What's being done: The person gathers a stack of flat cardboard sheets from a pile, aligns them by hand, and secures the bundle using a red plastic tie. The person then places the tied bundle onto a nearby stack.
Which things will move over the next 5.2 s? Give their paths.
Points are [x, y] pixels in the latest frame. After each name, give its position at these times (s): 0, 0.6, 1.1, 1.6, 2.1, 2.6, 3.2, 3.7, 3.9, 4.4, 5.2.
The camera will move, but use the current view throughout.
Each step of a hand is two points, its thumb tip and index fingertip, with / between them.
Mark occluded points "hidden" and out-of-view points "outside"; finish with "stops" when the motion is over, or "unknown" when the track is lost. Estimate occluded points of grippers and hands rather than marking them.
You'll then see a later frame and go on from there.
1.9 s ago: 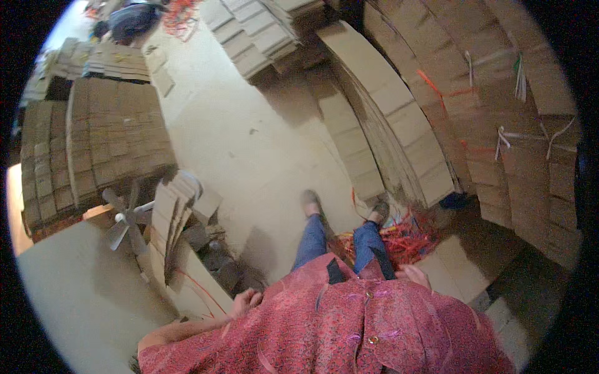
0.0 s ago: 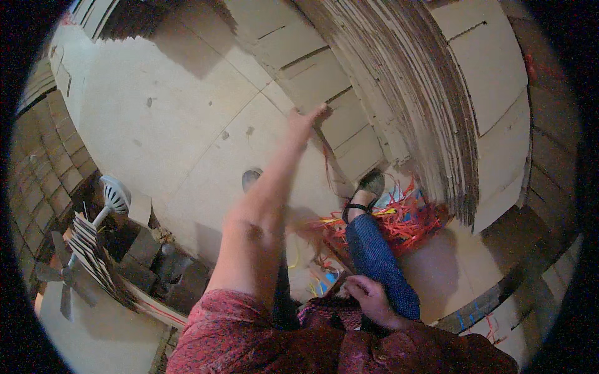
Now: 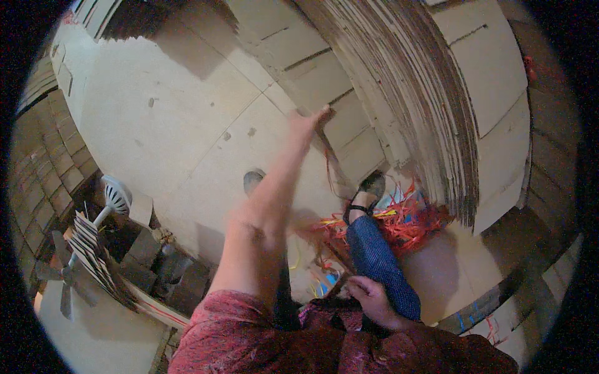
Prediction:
thick stack of flat cardboard sheets: [449, 105] [449, 105] [449, 105] [449, 105] [449, 105] [449, 105] [449, 105] [449, 105] [431, 60] [433, 58] [449, 62]
thin stack of slotted cardboard sheets: [316, 86] [265, 138] [142, 289] hidden hidden outside outside outside outside hidden hidden
left hand: [327, 108]/[317, 107] [304, 155]/[289, 146] [292, 307]/[264, 268] outside/[240, 347] [444, 324]/[438, 271] [487, 192]/[441, 128] [491, 186]/[440, 114] [368, 71]/[362, 60] [365, 49]/[362, 48] [347, 35]/[353, 44] [338, 44]/[354, 64]
right hand: [349, 287]/[347, 281] [367, 285]/[364, 275] [371, 319]/[388, 281] outside/[273, 204] unknown

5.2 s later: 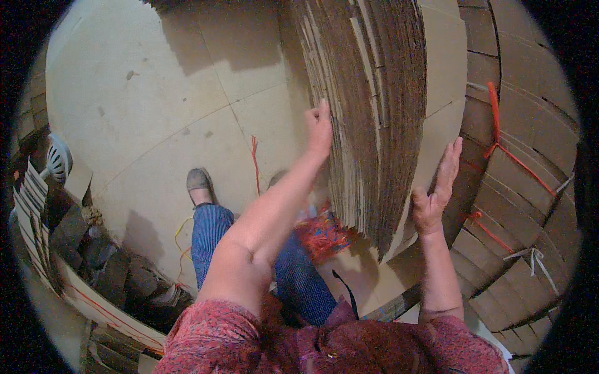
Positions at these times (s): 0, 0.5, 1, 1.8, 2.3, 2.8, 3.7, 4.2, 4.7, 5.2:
thick stack of flat cardboard sheets: [384, 122] [389, 116] [395, 113] hidden hidden hidden [91, 360] [82, 357] stops
left hand: [323, 97]/[322, 109] [320, 103]/[324, 112] [300, 113]/[320, 117] [181, 245]/[258, 186] outside/[92, 336] outside/[127, 373] [128, 337]/[138, 327] [106, 329]/[115, 319] [105, 332]/[111, 325] [101, 332]/[107, 330]
right hand: [409, 186]/[449, 140] [409, 205]/[448, 157] [409, 224]/[448, 165] outside unknown

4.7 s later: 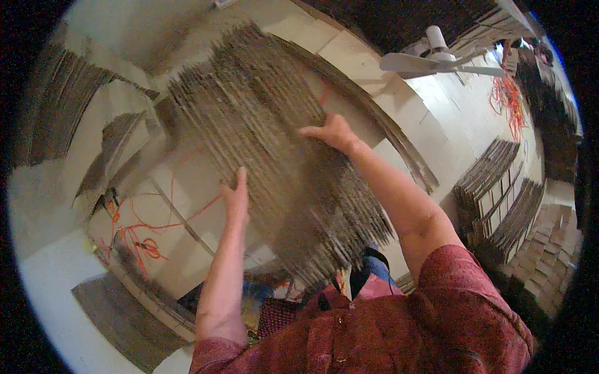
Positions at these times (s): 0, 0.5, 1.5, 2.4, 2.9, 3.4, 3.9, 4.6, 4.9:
thick stack of flat cardboard sheets: [279, 154] [280, 150] [282, 156] [280, 167] [275, 170] [262, 160] [259, 159] stops
left hand: [239, 171]/[231, 173] [245, 167]/[230, 168] [282, 168]/[261, 141] [282, 166]/[267, 139] [234, 191]/[208, 183] [206, 165]/[184, 155] [192, 142]/[179, 127] [189, 144]/[183, 122] [197, 132]/[185, 120]
right hand: [302, 133]/[318, 124] [306, 127]/[319, 116] [311, 130]/[325, 128] [313, 125]/[333, 112] [313, 126]/[331, 111] [309, 142]/[335, 121] [307, 143]/[335, 119] [307, 144]/[333, 124] [307, 144]/[332, 127]

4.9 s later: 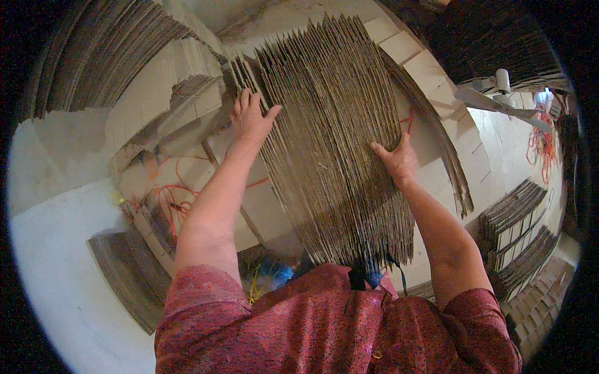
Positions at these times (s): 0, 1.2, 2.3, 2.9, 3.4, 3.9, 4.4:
left hand: [269, 109]/[257, 94] [278, 107]/[273, 83] [292, 92]/[278, 73] [302, 84]/[288, 67] [304, 84]/[302, 64] [315, 80]/[308, 57] [324, 76]/[307, 56]

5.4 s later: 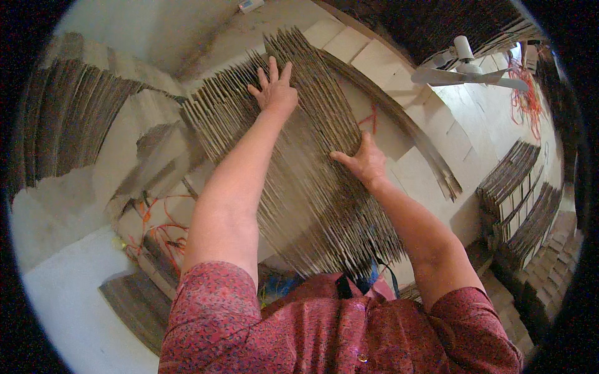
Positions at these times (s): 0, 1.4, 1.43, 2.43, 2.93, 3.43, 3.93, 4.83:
thick stack of flat cardboard sheets: [295, 159] [293, 186] [295, 186] [296, 180] [291, 173] [282, 170] [288, 162] [250, 92]
thin stack of slotted cardboard sheets: hidden [408, 108] [409, 109] [406, 96] [392, 101] [401, 98] stops
left hand: [287, 90]/[283, 65] [290, 103]/[279, 85] [292, 103]/[281, 85] [282, 93]/[269, 75] [287, 94]/[273, 75] [276, 108]/[259, 89] [265, 189]/[260, 183] [243, 240]/[237, 213]
right hand: [336, 155]/[362, 137] [444, 154]/[444, 126] [444, 153]/[444, 126] [419, 128]/[419, 103] [404, 133]/[407, 107] [322, 158]/[332, 138] [323, 153]/[325, 142] [410, 157]/[376, 143]

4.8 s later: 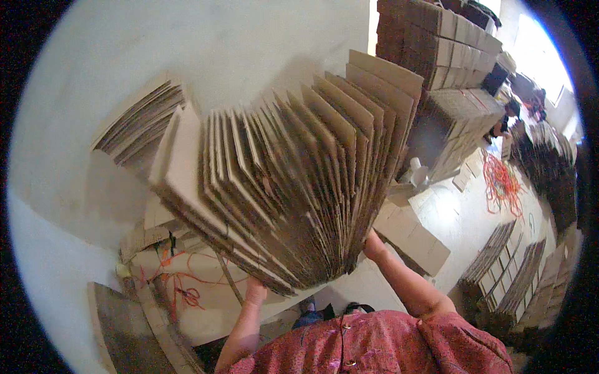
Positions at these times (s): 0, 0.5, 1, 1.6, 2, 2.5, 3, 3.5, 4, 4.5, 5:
thick stack of flat cardboard sheets: [290, 187] [286, 182] [342, 175] [318, 216] [299, 250] [292, 246] stops
left hand: [264, 267]/[263, 254] [254, 277]/[258, 265] [278, 255]/[281, 239] [269, 242]/[295, 238] [272, 250]/[273, 255] [316, 236]/[314, 222] [324, 230]/[321, 216] [322, 232]/[318, 218] [323, 228]/[319, 215] [323, 228]/[319, 216] [316, 232]/[308, 216]
right hand: [359, 220]/[345, 219] [343, 238]/[344, 217] [366, 228]/[360, 214] [360, 205]/[350, 203] [321, 238]/[331, 239] [323, 241]/[329, 241] [333, 236]/[333, 236] [338, 239]/[338, 225] [334, 249]/[335, 236] [339, 246]/[338, 235] [314, 252]/[336, 234]

